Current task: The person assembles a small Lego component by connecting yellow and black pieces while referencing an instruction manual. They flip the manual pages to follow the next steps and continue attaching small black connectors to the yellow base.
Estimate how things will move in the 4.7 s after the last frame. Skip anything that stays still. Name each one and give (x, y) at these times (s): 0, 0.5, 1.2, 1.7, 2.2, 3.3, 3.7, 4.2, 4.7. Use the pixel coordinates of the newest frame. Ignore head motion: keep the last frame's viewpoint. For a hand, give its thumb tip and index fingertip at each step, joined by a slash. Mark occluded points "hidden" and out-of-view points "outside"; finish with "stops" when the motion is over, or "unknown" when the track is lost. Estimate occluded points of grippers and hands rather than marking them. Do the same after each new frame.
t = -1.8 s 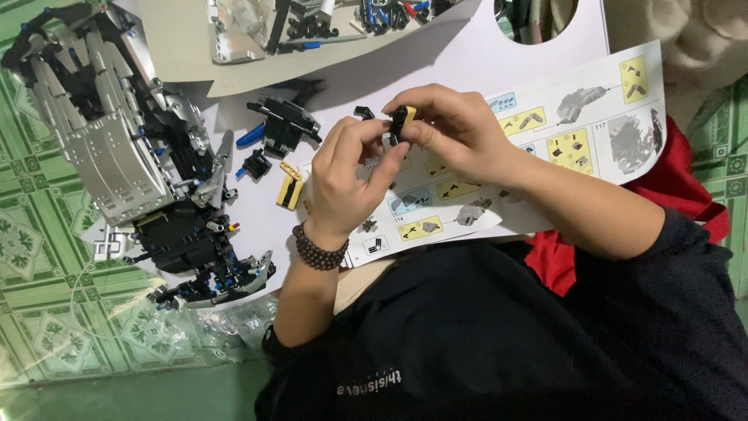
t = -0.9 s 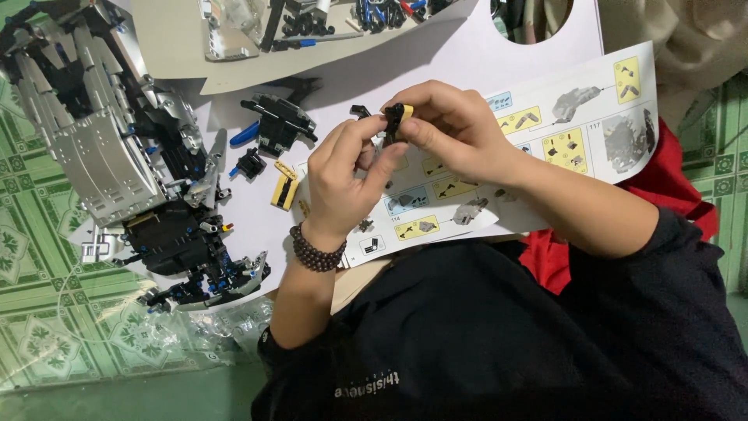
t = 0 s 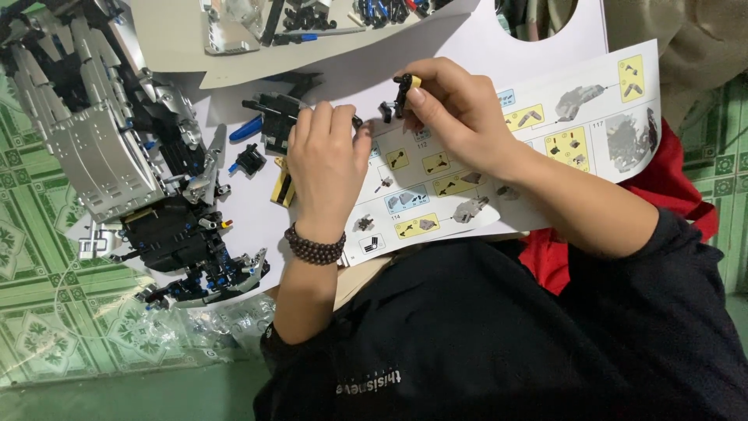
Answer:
yellow and black Lego assembly: (404, 94) (395, 99) (393, 105) (392, 111) (391, 115) (399, 119) stops
black angled Lego connector: (356, 122) (351, 118) (372, 114) (380, 118) (382, 120) hidden hidden hidden (396, 136)
left hand: (362, 131)/(352, 114) (371, 121)/(346, 102) (365, 126)/(370, 101) (378, 133)/(379, 112) (378, 130)/(379, 120) (384, 140)/(385, 124) (414, 153)/(389, 110) (408, 148)/(396, 117) (406, 147)/(393, 116)
right hand: (411, 96)/(397, 81) (402, 113)/(386, 83) (406, 114)/(388, 102) (403, 118)/(396, 114) (403, 122)/(396, 115) (408, 131)/(389, 119) (411, 129)/(394, 117) stops

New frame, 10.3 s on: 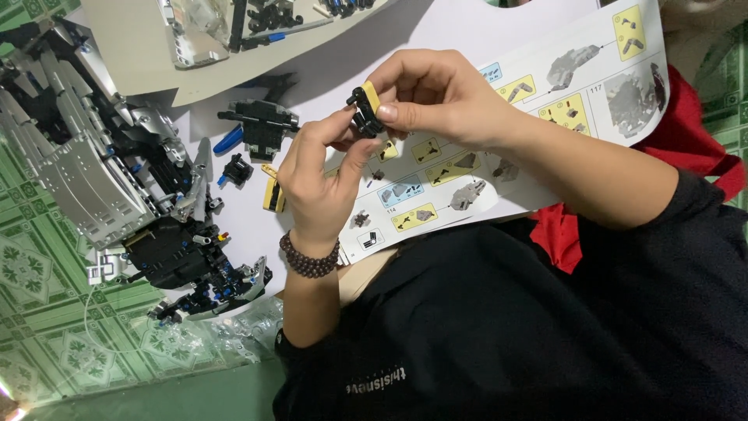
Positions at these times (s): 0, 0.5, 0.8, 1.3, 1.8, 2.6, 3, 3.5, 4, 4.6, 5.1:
yellow and black Lego assembly: (367, 105) (366, 106) (366, 106) (375, 90) (373, 97) (386, 115) stops
black angled Lego connector: (361, 125) (361, 126) (360, 126) (354, 121) (366, 127) (372, 165) (369, 180) (368, 187) (368, 189) (378, 189) (383, 189)
left hand: (381, 139)/(351, 112) (380, 137)/(351, 112) (378, 138)/(352, 112) (366, 135)/(344, 105) (374, 137)/(360, 107) (389, 189)/(364, 144) (386, 210)/(364, 161) (383, 218)/(364, 166) (386, 221)/(363, 168) (394, 221)/(373, 169) (400, 220)/(380, 166)
right hand: (382, 118)/(368, 101) (382, 118)/(368, 101) (383, 120)/(368, 102) (385, 102)/(375, 93) (382, 106)/(371, 104) (398, 125)/(387, 121) stops

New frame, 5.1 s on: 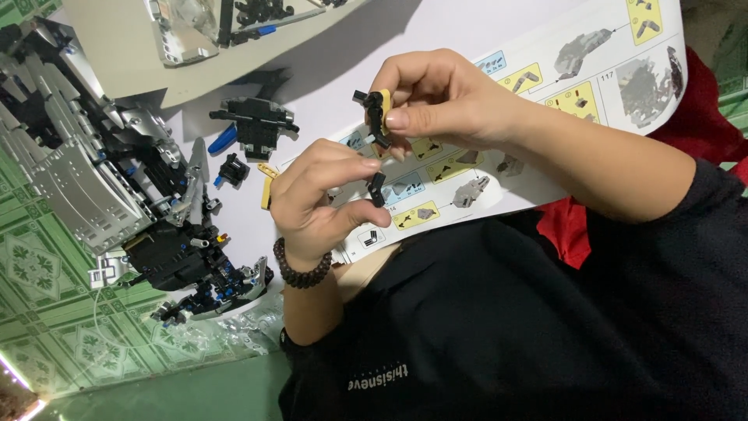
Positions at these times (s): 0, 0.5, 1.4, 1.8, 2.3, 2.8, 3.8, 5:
yellow and black Lego assembly: (378, 117) (378, 80) (373, 108) (373, 110) (375, 113) (377, 75) (357, 105) (356, 121)
black angled Lego connector: (376, 189) (358, 126) (359, 141) (361, 149) (361, 157) (352, 125) hidden hidden
left hand: (394, 221)/(372, 166) (352, 136)/(358, 112) (357, 145)/(343, 119) (356, 152)/(343, 132) (359, 158)/(346, 136) (342, 128)/(335, 115) (359, 132)/(345, 104) (369, 146)/(349, 128)
right hand: (390, 126)/(383, 123) (392, 87)/(379, 85) (389, 115)/(373, 114) (387, 118)/(375, 118) (387, 121)/(377, 120) (391, 85)/(376, 81) (371, 119)/(370, 110) (370, 103)/(354, 115)

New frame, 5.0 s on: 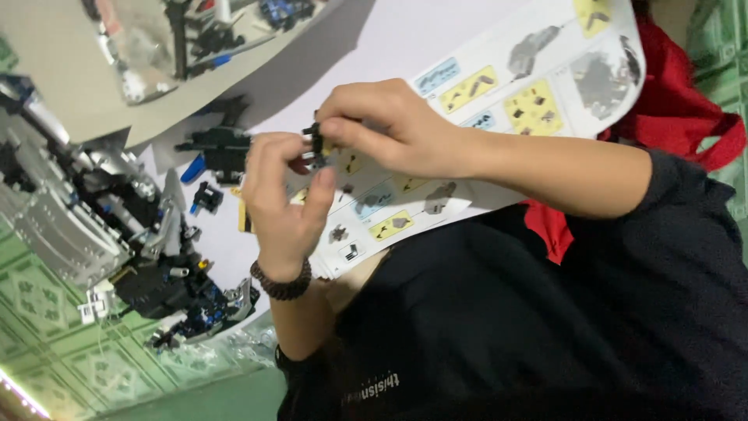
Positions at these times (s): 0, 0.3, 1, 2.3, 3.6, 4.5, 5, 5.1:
yellow and black Lego assembly: (319, 143) (318, 141) (317, 136) (323, 136) (323, 166) (321, 143) (328, 142) (329, 146)
left hand: (333, 167)/(315, 149) (337, 159)/(316, 150) (330, 155)/(292, 143) (323, 152)/(295, 138) (301, 177)/(308, 125) (302, 167)/(303, 142) (329, 165)/(330, 174) (329, 170)/(329, 180)
right hand: (329, 125)/(316, 137) (326, 145)/(324, 143) (330, 154)/(327, 146) (338, 156)/(333, 160) (335, 181)/(348, 180) (334, 156)/(334, 160) (333, 164)/(346, 166) (335, 167)/(350, 168)

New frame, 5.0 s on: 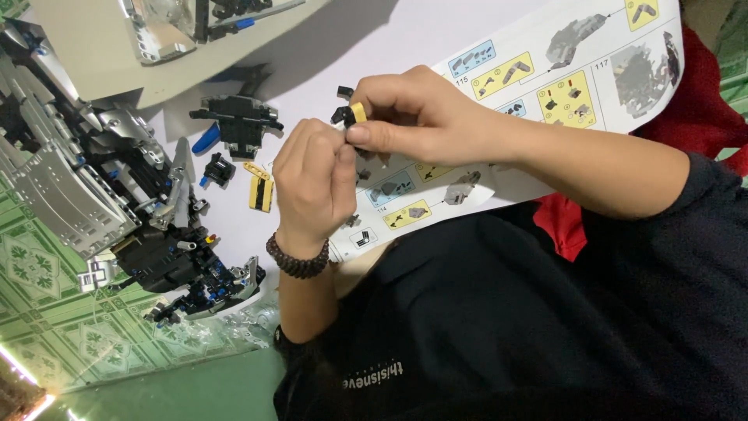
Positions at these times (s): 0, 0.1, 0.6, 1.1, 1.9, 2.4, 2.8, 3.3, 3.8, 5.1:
yellow and black Lego assembly: (352, 117) (352, 121) (435, 212) hidden hidden (462, 181) (348, 150) (328, 87) (324, 111) (352, 102)
left hand: (350, 142)/(350, 152) (349, 148)/(348, 158) (313, 164)/(343, 133) (359, 147)/(367, 126) (371, 151)/(370, 132) (407, 413)/(428, 415) outside/(442, 419) (311, 145)/(312, 126) (325, 134)/(310, 111) (312, 132)/(311, 121)
right hand: (356, 141)/(368, 145) (358, 144)/(373, 147) (441, 241)/(417, 237) (521, 389)/(545, 414) (545, 384)/(579, 394) (451, 193)/(441, 183) (340, 180)/(340, 167) (338, 86)/(332, 113) (330, 119)/(327, 111) (355, 92)/(346, 102)

